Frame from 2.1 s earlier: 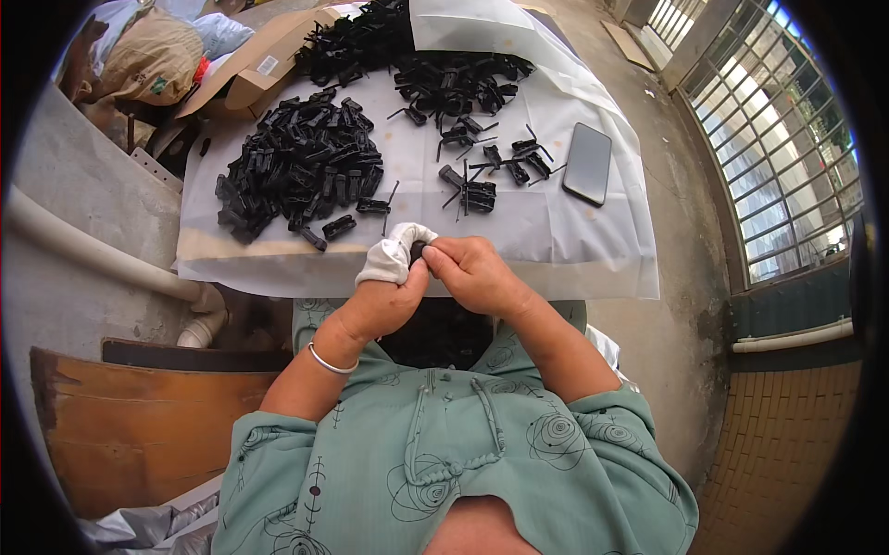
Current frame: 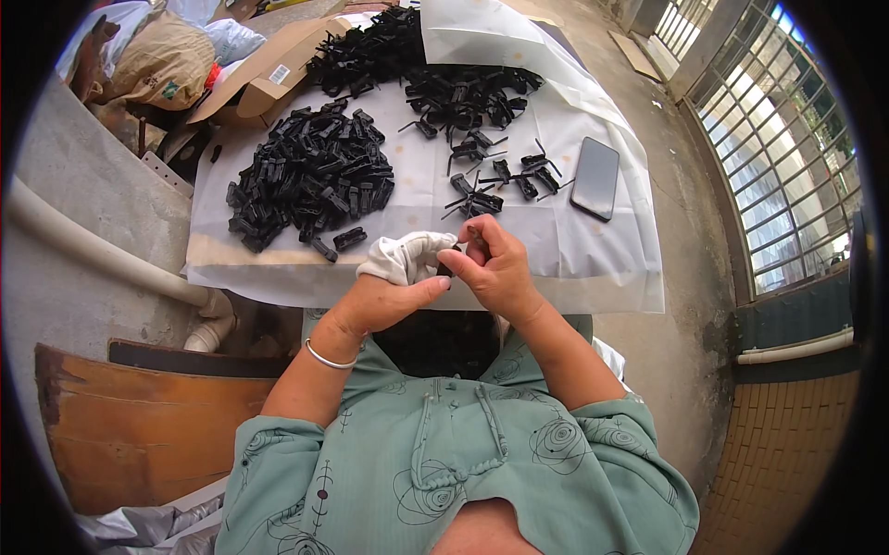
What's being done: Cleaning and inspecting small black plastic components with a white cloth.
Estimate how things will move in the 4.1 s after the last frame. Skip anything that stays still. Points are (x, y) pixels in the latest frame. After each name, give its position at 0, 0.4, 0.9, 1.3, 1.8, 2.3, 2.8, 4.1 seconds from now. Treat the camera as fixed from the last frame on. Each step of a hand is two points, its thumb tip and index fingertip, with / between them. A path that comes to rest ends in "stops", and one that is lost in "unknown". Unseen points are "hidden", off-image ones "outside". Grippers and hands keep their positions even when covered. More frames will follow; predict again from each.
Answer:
small black plastic clip: (447, 264) (430, 256) (426, 261) (426, 260) (418, 249) (422, 259) (421, 259) hidden
small black plastic clip: (488, 201) (488, 201) (488, 201) (488, 201) (488, 201) (488, 201) (488, 201) (442, 242)
right hand: (441, 259)/(457, 248) (441, 257)/(445, 271) (436, 254)/(443, 271) (437, 250)/(446, 270) (449, 268)/(451, 259) (437, 271)/(444, 277) (438, 267)/(442, 281) (448, 285)/(452, 257)

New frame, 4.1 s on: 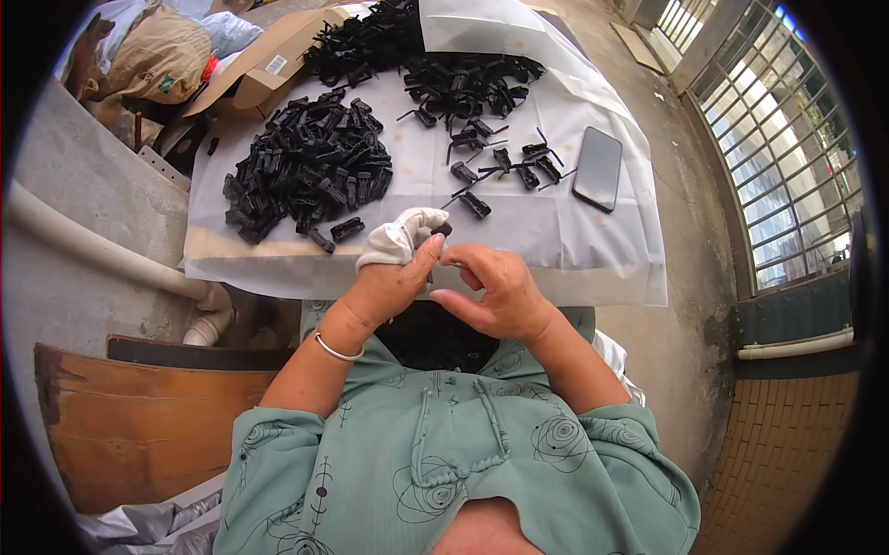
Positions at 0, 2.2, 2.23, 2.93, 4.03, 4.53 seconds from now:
small black plastic clip: (440, 232) (428, 248) (429, 249) hidden hidden hidden
small black plastic clip: (475, 205) (475, 205) (475, 205) (473, 207) (444, 231) (445, 243)
left hand: (444, 242)/(445, 225) (438, 261)/(448, 242) (438, 260)/(449, 241) (390, 216)/(386, 171) (438, 249)/(441, 224) (443, 253)/(447, 223)
right hand: (446, 276)/(451, 247) (446, 255)/(452, 270) (445, 254)/(451, 271) (474, 221)/(487, 206) (451, 247)/(457, 256) (451, 246)/(450, 263)

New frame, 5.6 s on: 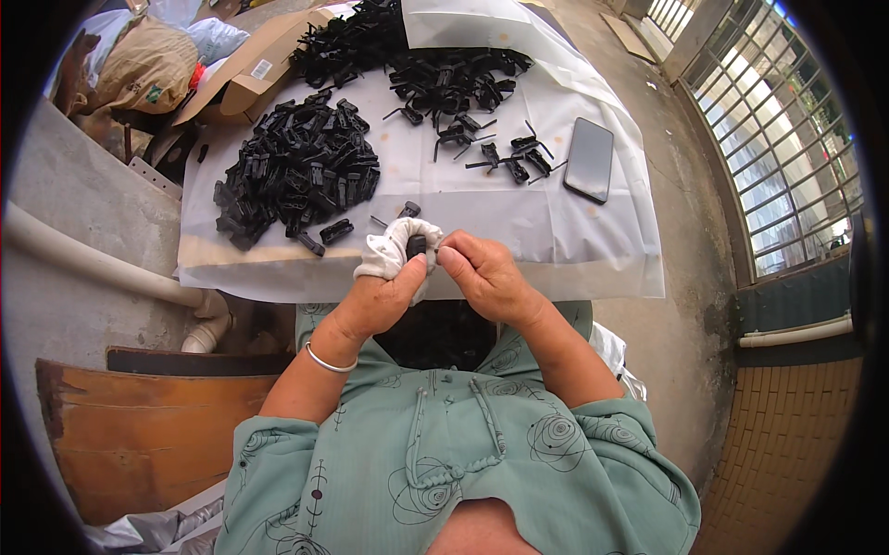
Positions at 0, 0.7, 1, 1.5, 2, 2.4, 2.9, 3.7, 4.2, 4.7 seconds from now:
small black plastic clip: (408, 211) (408, 211) (407, 210) (418, 231) (423, 234) (425, 240) (420, 241) (417, 245) stops
left hand: (424, 261)/(437, 237) (325, 183)/(306, 138) (362, 223)/(369, 214) (414, 236)/(415, 220) (420, 250)/(423, 230) (427, 266)/(430, 236) (425, 261)/(427, 238) (424, 262)/(425, 238) (429, 268)/(430, 244) (427, 267)/(427, 245)
right hand: (438, 255)/(444, 257) (426, 241)/(438, 235) (429, 244)/(433, 236) (422, 274)/(427, 248) (423, 256)/(437, 252) (427, 244)/(436, 255) (433, 249)/(437, 256) (431, 253)/(436, 260) (434, 260)/(439, 265) (431, 260)/(435, 266)

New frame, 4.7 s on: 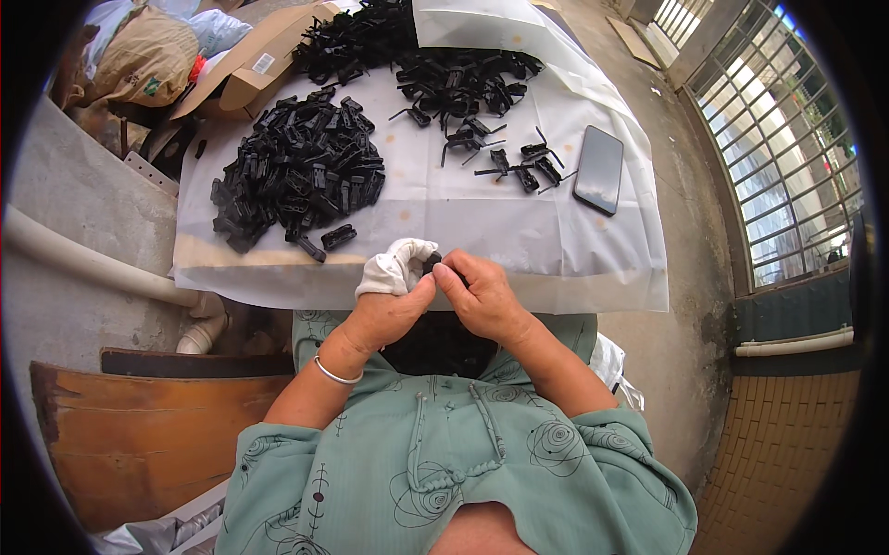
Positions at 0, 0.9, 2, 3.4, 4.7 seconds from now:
small black plastic clip: (528, 179) (528, 179) (528, 179) (486, 199) (451, 255)
left hand: (433, 275)/(433, 252) (441, 274)/(440, 249) (424, 263)/(436, 237) (405, 240)/(407, 206) (440, 272)/(446, 246)
right hand: (438, 268)/(442, 274) (450, 262)/(451, 275) (450, 269)/(453, 259) (486, 207)/(496, 196) (450, 254)/(462, 246)

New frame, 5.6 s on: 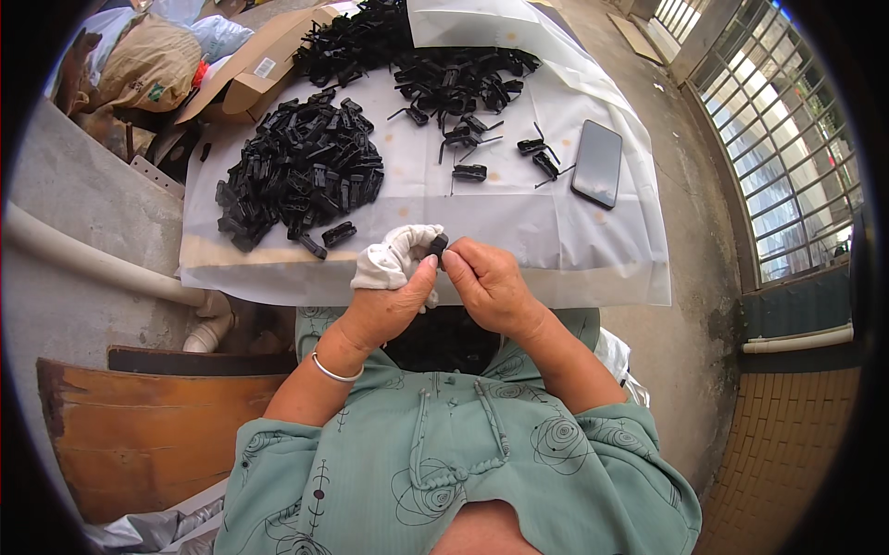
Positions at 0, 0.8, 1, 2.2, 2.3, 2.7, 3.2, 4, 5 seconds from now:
small black plastic clip: (438, 247) (438, 246) (433, 245) (432, 250) (427, 245) (419, 248) (436, 270) (426, 259) hidden
small black plastic clip: (469, 172) (469, 172) (469, 172) (469, 172) (469, 172) (469, 172) (469, 172) (469, 172) (442, 227)
left hand: (434, 263)/(436, 240) (434, 261)/(435, 240) (433, 260)/(431, 236) (440, 267)/(433, 231) (438, 264)/(430, 229) (425, 254)/(427, 224) (442, 289)/(455, 252) (432, 269)/(439, 244) (419, 237)/(439, 196)
right hand: (446, 257)/(451, 263) (445, 256)/(450, 264) (442, 256)/(448, 266) (447, 247)/(451, 266) (455, 249)/(457, 264) (449, 283)/(444, 264) (432, 281)/(455, 274) (443, 268)/(450, 280) (462, 233)/(467, 211)

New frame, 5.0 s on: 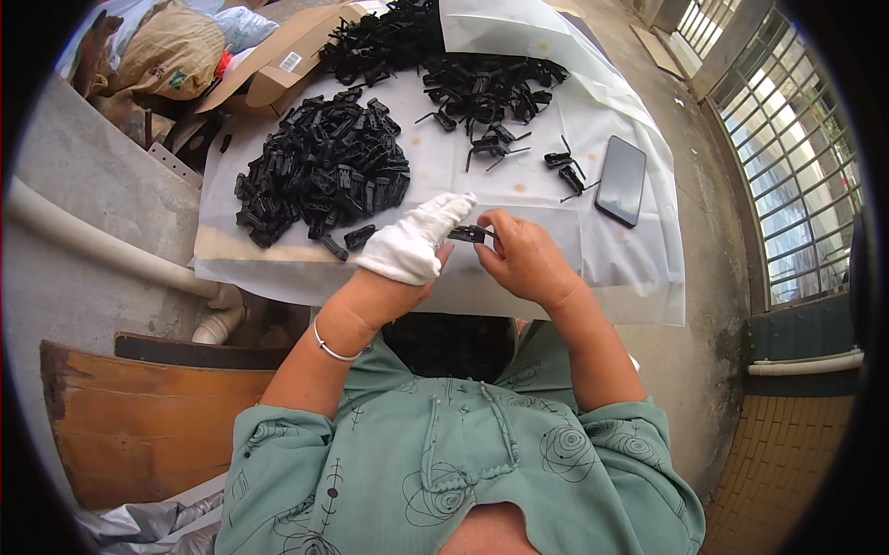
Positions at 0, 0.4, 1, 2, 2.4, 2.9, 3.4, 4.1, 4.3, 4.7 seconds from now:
small black plastic clip: (468, 234) (471, 245) (469, 251) (464, 256) (463, 254) hidden hidden hidden hidden hidden
small black plastic clip: hidden hidden hidden hidden hidden (567, 190) (488, 212) (489, 267) (476, 272) (461, 258)
small black plastic clip: (333, 247) (333, 247) (333, 247) (333, 247) (333, 247) (333, 247) (333, 247) (333, 289) (331, 280) hidden
left hand: (444, 244)/(467, 204) (463, 251)/(470, 233) (466, 265)/(468, 235) (466, 266)/(478, 240) (463, 265)/(477, 244) (373, 181)/(355, 125) (470, 226)/(469, 206) (341, 288)/(308, 266) (337, 285)/(320, 268) (373, 212)/(334, 163)
right hand: (486, 241)/(492, 220) (461, 280)/(471, 268) (472, 256)/(472, 274) (468, 265)/(483, 261) (477, 258)/(481, 269) (549, 187)/(559, 188) (490, 228)/(503, 217) (505, 252)/(512, 259) (493, 255)/(501, 261) (478, 249)/(488, 254)

